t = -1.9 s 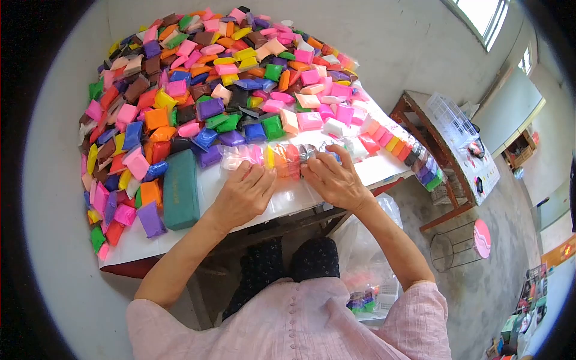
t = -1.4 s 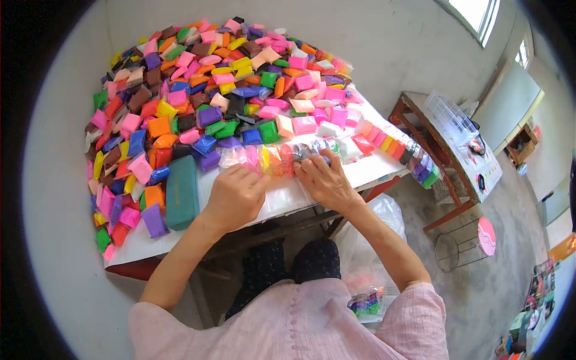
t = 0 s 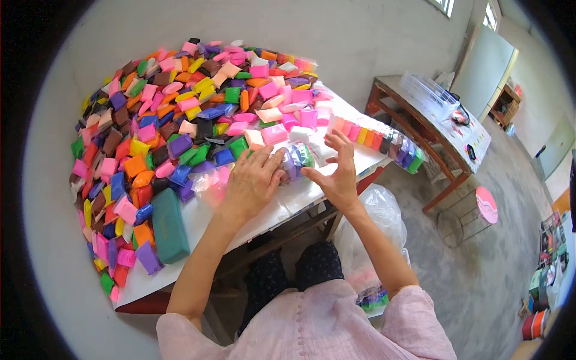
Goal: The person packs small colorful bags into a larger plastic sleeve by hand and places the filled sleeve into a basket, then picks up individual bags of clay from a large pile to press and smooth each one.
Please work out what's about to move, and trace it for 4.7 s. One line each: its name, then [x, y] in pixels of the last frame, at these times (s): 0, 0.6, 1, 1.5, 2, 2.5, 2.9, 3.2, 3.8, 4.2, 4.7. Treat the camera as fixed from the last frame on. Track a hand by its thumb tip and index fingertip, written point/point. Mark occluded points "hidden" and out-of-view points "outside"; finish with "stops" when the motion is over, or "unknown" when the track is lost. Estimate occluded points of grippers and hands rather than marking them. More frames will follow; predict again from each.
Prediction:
left hand: [279, 173]/[282, 148] [282, 159]/[281, 152] [286, 162]/[284, 158] [298, 187]/[304, 165] [294, 180]/[299, 159] [295, 173]/[300, 158] [294, 163]/[287, 136] [291, 167]/[285, 135] [281, 179]/[282, 132] [244, 183]/[233, 159] [255, 179]/[246, 150]
right hand: [304, 169]/[327, 135] [304, 172]/[304, 161] [304, 173]/[301, 159] [296, 145]/[290, 142] [302, 148]/[300, 145] [305, 151]/[301, 145] [305, 156]/[302, 146] [302, 165]/[309, 116] [302, 176]/[311, 124] [298, 168]/[305, 127] [302, 159]/[304, 126]

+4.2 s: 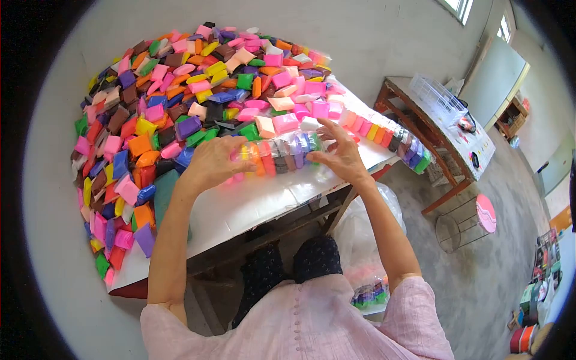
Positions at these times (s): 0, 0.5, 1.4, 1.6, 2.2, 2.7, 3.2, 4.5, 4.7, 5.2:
clear plastic sleeve of colorful clay packets: [263, 157] [262, 158] [258, 160] [258, 158] [257, 156] [258, 155] [244, 151] [259, 167] stops
left hand: [253, 168]/[243, 144] [266, 165]/[260, 135] [303, 145]/[312, 162] [300, 143]/[311, 159] [295, 145]/[309, 152] [295, 165]/[303, 158] [281, 163]/[270, 135] [282, 133]/[280, 136] [288, 133]/[283, 136] [286, 130]/[277, 138]
right hand: [309, 158]/[319, 118] [314, 148]/[319, 116] [309, 146]/[306, 141] [311, 150]/[306, 143] [309, 157]/[304, 148] [309, 159]/[304, 150] [312, 139]/[315, 125] [294, 175]/[283, 153] [298, 171]/[293, 149] [293, 174]/[290, 145]

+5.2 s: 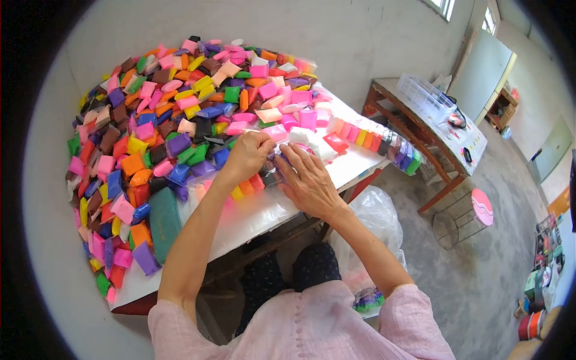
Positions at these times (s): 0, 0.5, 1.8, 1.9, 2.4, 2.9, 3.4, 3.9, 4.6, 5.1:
clear plastic sleeve of colorful clay packets: [251, 180] [251, 182] [249, 187] [249, 188] [251, 188] [252, 189] [254, 191] [260, 193] [250, 192] [250, 189]
left hand: [274, 142]/[266, 150] [277, 149]/[272, 151] [291, 187]/[286, 162] [291, 187]/[286, 162] [291, 185]/[287, 162] [289, 189]/[285, 170] [289, 204]/[292, 184] [225, 208]/[210, 186] [227, 209]/[211, 172] [245, 190]/[233, 168]
right hand: [283, 186]/[279, 157] [280, 188]/[280, 157] [303, 177]/[298, 167] [306, 173]/[303, 165] [301, 144]/[300, 142] [317, 169]/[318, 164] [305, 179]/[300, 147] [305, 189]/[308, 147] [270, 191]/[265, 179] [272, 183]/[267, 177]

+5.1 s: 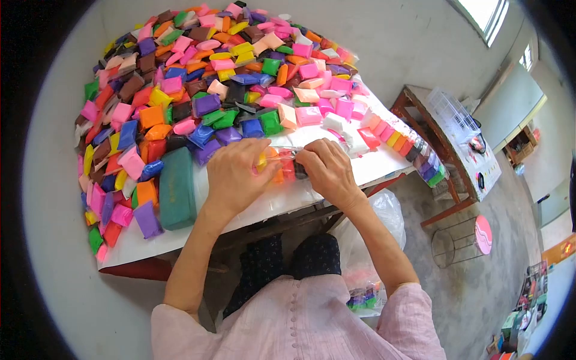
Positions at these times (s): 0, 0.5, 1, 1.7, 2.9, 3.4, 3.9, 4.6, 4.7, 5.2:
clear plastic sleeve of colorful clay packets: [283, 166] [282, 164] [282, 165] [278, 163] [271, 161] stops
left hand: [275, 165]/[266, 140] [272, 159]/[264, 141] [267, 164]/[276, 145] [255, 169]/[259, 150] [238, 158]/[204, 143] [238, 156]/[201, 143] [241, 153]/[201, 142] [235, 151]/[202, 144] stops
right hand: [305, 164]/[302, 157] [301, 161]/[300, 154] [301, 173]/[299, 162] [291, 166]/[284, 160] [235, 153]/[236, 146] [236, 137]/[239, 137] [234, 132]/[237, 133] [220, 146]/[226, 139] [221, 142]/[224, 137] [213, 143]/[219, 139]

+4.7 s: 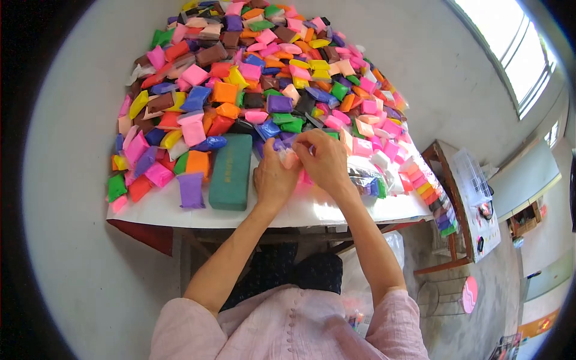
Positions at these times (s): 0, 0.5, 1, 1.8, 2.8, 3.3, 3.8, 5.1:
left hand: [300, 157]/[270, 140] [301, 159]/[270, 139] [300, 158]/[274, 137] [296, 152]/[295, 144] [280, 140]/[282, 131] [288, 184]/[291, 160] [284, 182]/[287, 159] [322, 166]/[324, 153]
right hand: [297, 145]/[299, 141] [291, 143]/[296, 142] [299, 150]/[300, 146] [303, 153]/[300, 146] [300, 152]/[300, 148] [299, 152]/[299, 146] [291, 168]/[288, 153] [298, 203]/[293, 187]

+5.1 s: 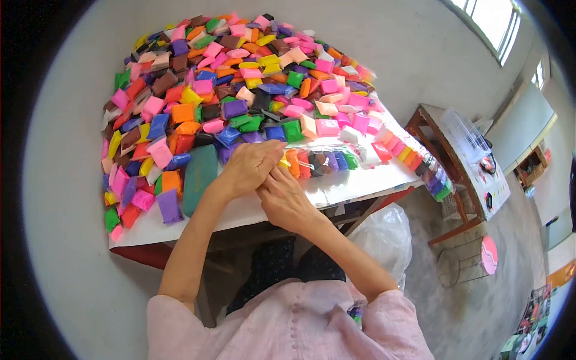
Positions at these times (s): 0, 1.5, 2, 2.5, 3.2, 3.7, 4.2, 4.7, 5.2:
left hand: [276, 156]/[280, 143] [297, 152]/[299, 141] [297, 151]/[298, 147] [297, 152]/[298, 143] [297, 155]/[296, 144] [291, 163]/[291, 158] [279, 184]/[286, 166] [290, 197]/[297, 159] [325, 161]/[326, 139]
right hand: [262, 196]/[253, 182] [307, 150]/[307, 138] [306, 153]/[306, 139] [307, 155]/[306, 141] [306, 154]/[312, 149] [311, 161]/[313, 157] [316, 174]/[314, 163] [323, 184]/[315, 170] [355, 156]/[355, 145]

